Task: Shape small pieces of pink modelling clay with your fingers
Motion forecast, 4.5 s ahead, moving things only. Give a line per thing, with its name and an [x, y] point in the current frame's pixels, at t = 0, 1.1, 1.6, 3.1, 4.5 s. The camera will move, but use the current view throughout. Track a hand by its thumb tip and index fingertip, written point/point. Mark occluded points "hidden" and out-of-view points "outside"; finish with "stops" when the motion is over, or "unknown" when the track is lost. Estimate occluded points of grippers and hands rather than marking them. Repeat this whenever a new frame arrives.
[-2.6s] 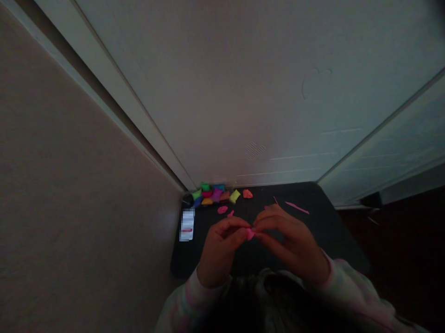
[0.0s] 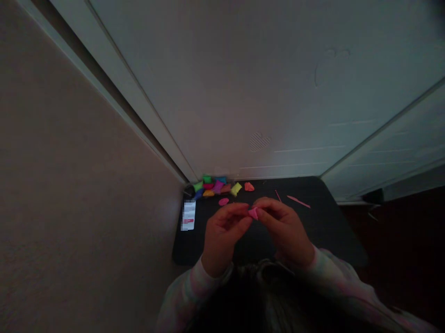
left hand: [251, 217]/[249, 208] [246, 219]/[251, 218] [244, 220]/[251, 216] [247, 220]/[246, 212] [250, 218]/[246, 215]

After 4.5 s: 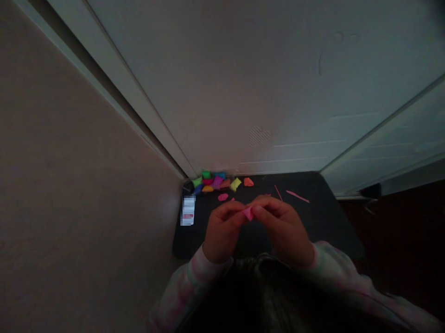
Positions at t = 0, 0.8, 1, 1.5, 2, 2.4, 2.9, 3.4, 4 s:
right hand: [251, 208]/[251, 214] [247, 210]/[246, 212] [254, 205]/[247, 210] [252, 207]/[251, 211] [249, 210]/[250, 212] [252, 208]/[248, 208] [254, 204]/[249, 210] [248, 211]/[249, 212] [252, 217]/[252, 220]

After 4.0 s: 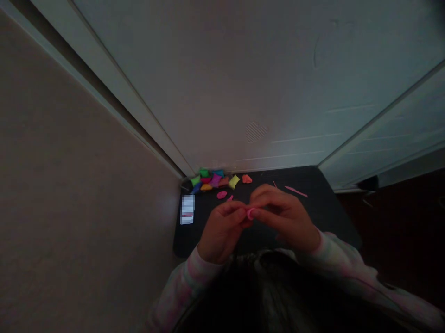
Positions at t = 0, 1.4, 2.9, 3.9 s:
pink cone-shaped clay piece: [250, 214] [246, 202] [246, 201] [240, 210]
left hand: [247, 210]/[247, 209] [247, 206]/[243, 202] [247, 206]/[237, 201] [242, 213]/[233, 209]
right hand: [249, 213]/[248, 216] [250, 205]/[244, 206] [249, 210]/[244, 204] [247, 207]/[240, 205]

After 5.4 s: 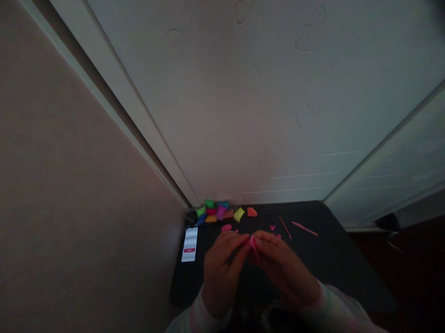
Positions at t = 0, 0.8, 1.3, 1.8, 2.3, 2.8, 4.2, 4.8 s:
left hand: [246, 244]/[252, 241] [249, 243]/[252, 245] [247, 244]/[248, 249] [252, 249]/[247, 250] [244, 250]/[248, 244] [242, 250]/[245, 249] [245, 248]/[250, 246] [247, 249]/[245, 255]
right hand: [253, 241]/[253, 249] [251, 242]/[246, 239] [252, 242]/[252, 246] [257, 241]/[255, 244] [252, 243]/[251, 246] [251, 245]/[251, 248] [251, 244]/[250, 245] [254, 244]/[253, 245]

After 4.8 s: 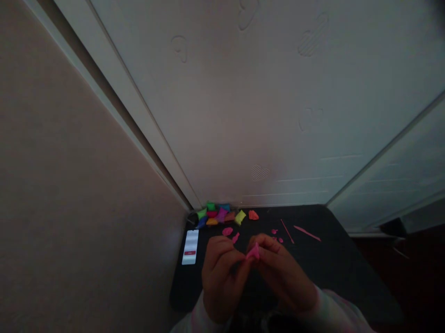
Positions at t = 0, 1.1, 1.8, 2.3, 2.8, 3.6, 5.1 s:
pink cone-shaped clay piece: [254, 253] [259, 263] [261, 262] [261, 265] [258, 266] [257, 260] [255, 250]
left hand: [248, 255]/[246, 261] [255, 264]/[254, 261] [255, 264]/[252, 261] [258, 270]/[258, 262] [257, 269]/[256, 266] [256, 263]/[253, 258] [250, 253]/[253, 249]
right hand: [255, 250]/[255, 251] [256, 261]/[261, 262] [258, 260]/[261, 258] [260, 263]/[261, 260] [255, 265]/[258, 263] [253, 260]/[255, 255] [252, 250]/[253, 248]

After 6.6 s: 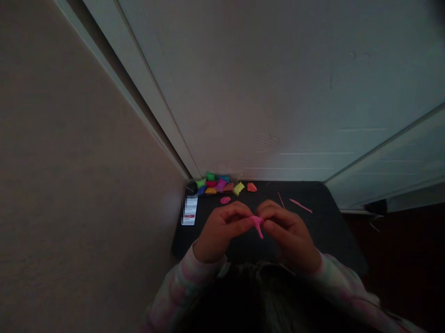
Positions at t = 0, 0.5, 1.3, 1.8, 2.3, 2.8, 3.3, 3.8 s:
pink cone-shaped clay piece: [257, 224] [257, 226] [256, 226] [254, 223] [254, 226] [254, 219] [251, 213] [250, 217]
left hand: [256, 221]/[254, 222] [254, 224]/[252, 224] [254, 225]/[250, 223] [255, 226]/[251, 224] [255, 227]/[249, 227] [253, 224]/[250, 224] [247, 211]/[247, 217] [248, 219]/[248, 215]
right hand: [259, 223]/[258, 227] [261, 222]/[259, 233] [259, 218]/[258, 232] [253, 220]/[259, 228] [252, 224]/[256, 231] [261, 210]/[257, 227] [254, 217]/[250, 217] [259, 218]/[254, 216]

